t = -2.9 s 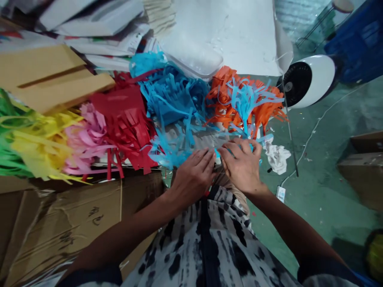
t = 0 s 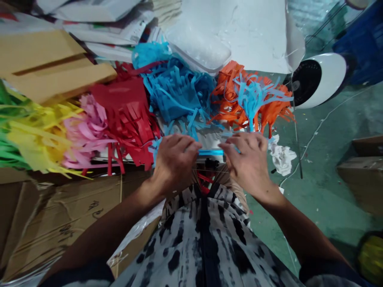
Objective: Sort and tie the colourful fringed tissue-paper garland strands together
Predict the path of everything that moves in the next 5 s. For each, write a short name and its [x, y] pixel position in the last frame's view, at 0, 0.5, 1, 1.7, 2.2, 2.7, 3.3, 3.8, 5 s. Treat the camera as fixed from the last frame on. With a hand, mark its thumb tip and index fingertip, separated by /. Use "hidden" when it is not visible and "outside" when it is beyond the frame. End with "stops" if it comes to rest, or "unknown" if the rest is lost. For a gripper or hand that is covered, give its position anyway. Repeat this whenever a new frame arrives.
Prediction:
light blue fringed tissue-paper strand: [211, 152] [210, 153] [213, 151] [211, 153] [213, 152] [205, 170] [214, 191] [207, 194] [200, 224]
left hand: [202, 154]/[202, 149] [190, 158]/[198, 154] [207, 158]/[206, 156] [197, 149]/[192, 150] [194, 161]/[208, 155] [195, 176]/[204, 175] [214, 207]/[212, 203] [211, 178]/[201, 176] [211, 202]/[201, 196]
right hand: [224, 153]/[218, 149] [234, 160]/[227, 155] [220, 153]/[220, 153] [227, 153]/[226, 154] [231, 159]/[222, 155] [216, 173]/[209, 167] [224, 186]/[215, 194] [207, 164]/[202, 166] [216, 207]/[211, 190]

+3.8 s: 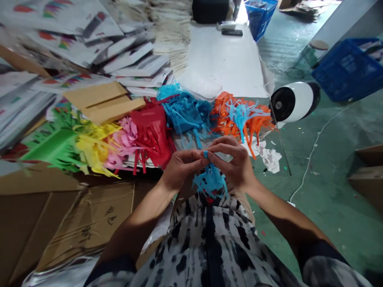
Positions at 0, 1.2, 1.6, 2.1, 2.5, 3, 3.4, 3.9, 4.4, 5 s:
light blue fringed tissue-paper strand: [209, 174] [198, 183] [189, 175] [185, 169] [182, 171] [192, 172] [194, 182] [200, 176] [213, 173] [239, 104]
left hand: [211, 162]/[205, 164] [211, 174]/[205, 174] [193, 157]/[190, 158] [189, 151]/[187, 149] [181, 144]/[182, 148] [196, 164]/[195, 166] [202, 171]/[196, 168] [208, 175]/[200, 167] [215, 176]/[217, 184] [142, 118]/[140, 108]
right hand: [208, 153]/[205, 156] [214, 175]/[211, 165] [194, 137]/[193, 142] [200, 92]/[199, 93] [192, 95]/[194, 99] [198, 153]/[201, 156] [202, 163]/[205, 166] [207, 169]/[209, 168] [222, 162]/[221, 162] [238, 120]/[232, 106]

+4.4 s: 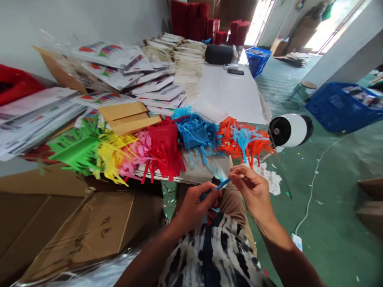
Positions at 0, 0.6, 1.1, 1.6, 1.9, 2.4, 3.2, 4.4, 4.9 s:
light blue fringed tissue-paper strand: [217, 188] [242, 128] [239, 133] stops
red fringed tissue-paper strand: [164, 142] [165, 144] [167, 144] [163, 143] [154, 126] [188, 201] [210, 181] [217, 174] [221, 179]
left hand: [220, 189]/[222, 198] [159, 133]/[159, 125] [160, 132]/[153, 128] [150, 119]/[148, 118] [122, 75]/[118, 70] [249, 180]/[244, 169] [189, 190]/[180, 193] [212, 179]/[212, 181] [213, 175]/[209, 176]
right hand: [228, 176]/[226, 176] [241, 142]/[237, 130] [231, 155]/[228, 148] [226, 165]/[221, 159] [229, 170]/[223, 163] [248, 178]/[237, 132] [230, 174]/[234, 177] [230, 179]/[226, 180] [234, 176]/[235, 179]

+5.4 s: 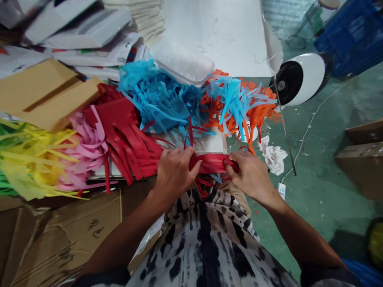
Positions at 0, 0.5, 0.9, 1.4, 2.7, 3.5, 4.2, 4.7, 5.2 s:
red fringed tissue-paper strand: [212, 163] [221, 163] [220, 163] [219, 164] [220, 167] [212, 166] [216, 168] [206, 169] [214, 172]
left hand: [199, 160]/[195, 157] [206, 176]/[217, 171] [207, 178]/[217, 169] [204, 178]/[216, 169] [212, 188]/[223, 177] [195, 166]/[190, 170] [199, 178]/[210, 173] [179, 175]/[193, 173] [206, 183]/[213, 176]
right hand: [229, 163]/[230, 167] [259, 163]/[255, 156] [221, 182]/[216, 176] [220, 195]/[212, 190] [228, 181]/[225, 167] [230, 163]/[235, 165] [237, 178]/[225, 170] [223, 178]/[217, 167] [223, 178]/[219, 174]

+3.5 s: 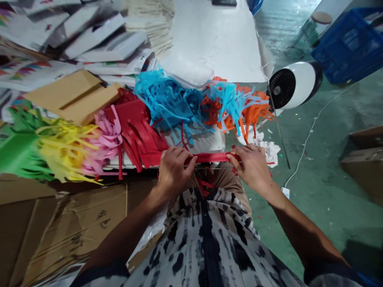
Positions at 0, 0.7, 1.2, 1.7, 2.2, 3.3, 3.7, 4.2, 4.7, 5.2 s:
red fringed tissue-paper strand: [211, 158] [215, 159] [205, 159] [213, 162] [210, 165] [210, 162] [216, 161] [202, 162] [212, 161] [210, 159]
left hand: [196, 157]/[192, 161] [199, 167]/[209, 163] [181, 164]/[194, 163] [205, 171]/[211, 166] [198, 170]/[204, 168] [195, 163]/[202, 161] [204, 170]/[212, 164] [177, 168]/[186, 164] [206, 162]/[205, 163] [201, 158]/[196, 158]
right hand: [228, 156]/[233, 158] [234, 169]/[222, 161] [220, 167]/[216, 158] [221, 168]/[217, 165] [221, 169]/[215, 166] [223, 159]/[226, 160] [225, 157]/[229, 157] [225, 168]/[220, 165] [220, 162]/[218, 160] [224, 157]/[223, 157]

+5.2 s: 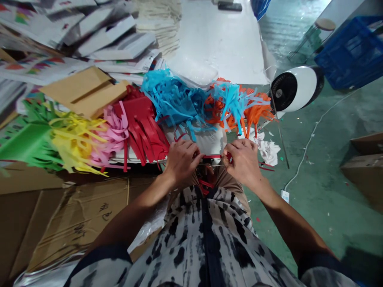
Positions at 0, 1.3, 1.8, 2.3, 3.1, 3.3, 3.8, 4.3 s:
red fringed tissue-paper strand: [211, 156] [221, 190] [220, 186] [219, 193] [202, 183] [214, 178] [200, 177] [182, 164]
left hand: [203, 155]/[198, 154] [222, 183]/[211, 186] unknown
right hand: [225, 155]/[225, 155] [219, 179]/[216, 174] [224, 182]/[219, 174] [214, 178]/[216, 178] [221, 177]/[216, 172] [222, 170]/[219, 164] [211, 136]/[207, 137] [200, 80]/[201, 80]

